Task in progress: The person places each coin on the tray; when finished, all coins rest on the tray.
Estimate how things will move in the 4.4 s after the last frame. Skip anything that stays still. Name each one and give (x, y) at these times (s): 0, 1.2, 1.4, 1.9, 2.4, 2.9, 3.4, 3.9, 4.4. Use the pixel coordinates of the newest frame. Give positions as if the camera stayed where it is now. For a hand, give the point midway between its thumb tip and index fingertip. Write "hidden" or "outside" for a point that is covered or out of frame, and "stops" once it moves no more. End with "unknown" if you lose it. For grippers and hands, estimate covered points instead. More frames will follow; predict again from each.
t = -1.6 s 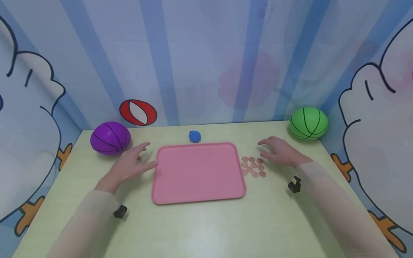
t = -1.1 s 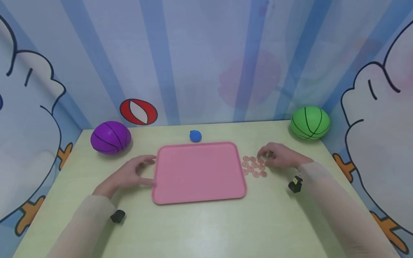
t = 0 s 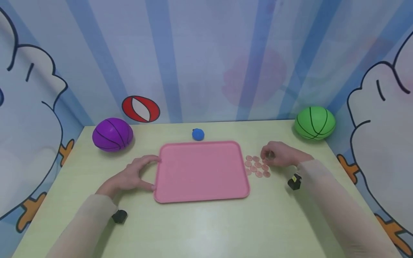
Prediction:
copper coin: (265, 161) (266, 161) (267, 161) (267, 160) (256, 156) (223, 155) (201, 156) (192, 159) (190, 159)
right hand: (259, 159) (260, 159) (260, 159) (261, 159) (249, 156) (220, 154) (199, 155) (191, 158) (190, 157)

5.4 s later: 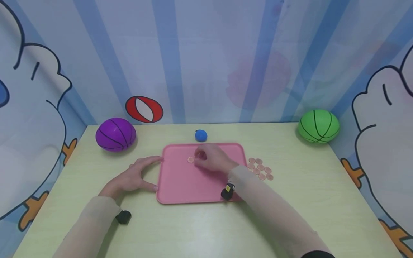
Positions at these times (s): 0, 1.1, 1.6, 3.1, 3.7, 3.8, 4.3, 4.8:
right hand: (195, 157) (227, 160) (250, 161) (263, 166) stops

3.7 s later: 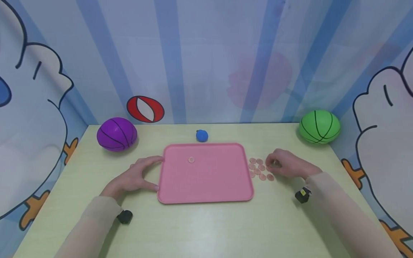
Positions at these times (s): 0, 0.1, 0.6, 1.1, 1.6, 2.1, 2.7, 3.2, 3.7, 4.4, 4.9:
copper coin: (269, 170) (269, 170) (269, 170) (268, 169) (268, 169) (268, 168) (269, 168) (271, 169) (272, 168) (262, 162) (238, 157)
right hand: (263, 166) (263, 166) (263, 166) (262, 166) (262, 166) (263, 166) (262, 166) (264, 167) (264, 167) (255, 161) (234, 156)

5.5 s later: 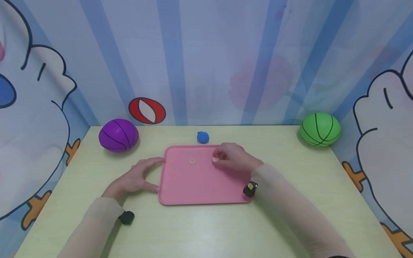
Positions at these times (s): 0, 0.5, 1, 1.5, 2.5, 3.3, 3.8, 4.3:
copper coin: (216, 159) (204, 160) stops
right hand: (212, 158) (202, 160) (201, 158) (202, 159) (215, 157) (240, 161) (255, 163) (258, 164)

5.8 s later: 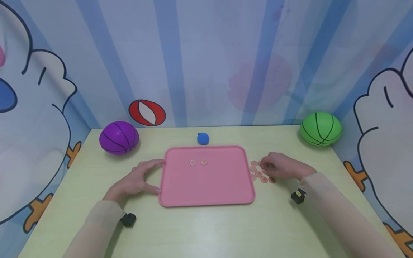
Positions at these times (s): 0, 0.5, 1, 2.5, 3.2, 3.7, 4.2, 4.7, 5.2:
copper coin: (264, 171) (264, 171) (266, 171) (269, 170) (268, 169) (258, 164) (241, 162) (227, 161) (219, 161)
right hand: (260, 169) (260, 170) (260, 169) (262, 167) (261, 167) (252, 163) (237, 160) (224, 158) (215, 159)

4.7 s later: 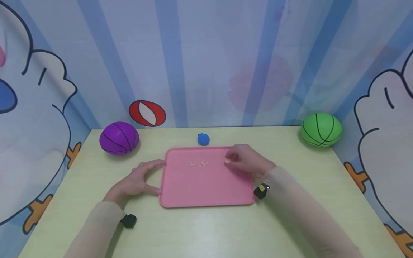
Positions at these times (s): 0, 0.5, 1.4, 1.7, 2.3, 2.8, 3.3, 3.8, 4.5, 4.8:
copper coin: (228, 161) (219, 162) stops
right hand: (224, 159) (216, 160) (214, 160) (214, 160) (222, 159) (239, 155) (254, 158) (255, 161) stops

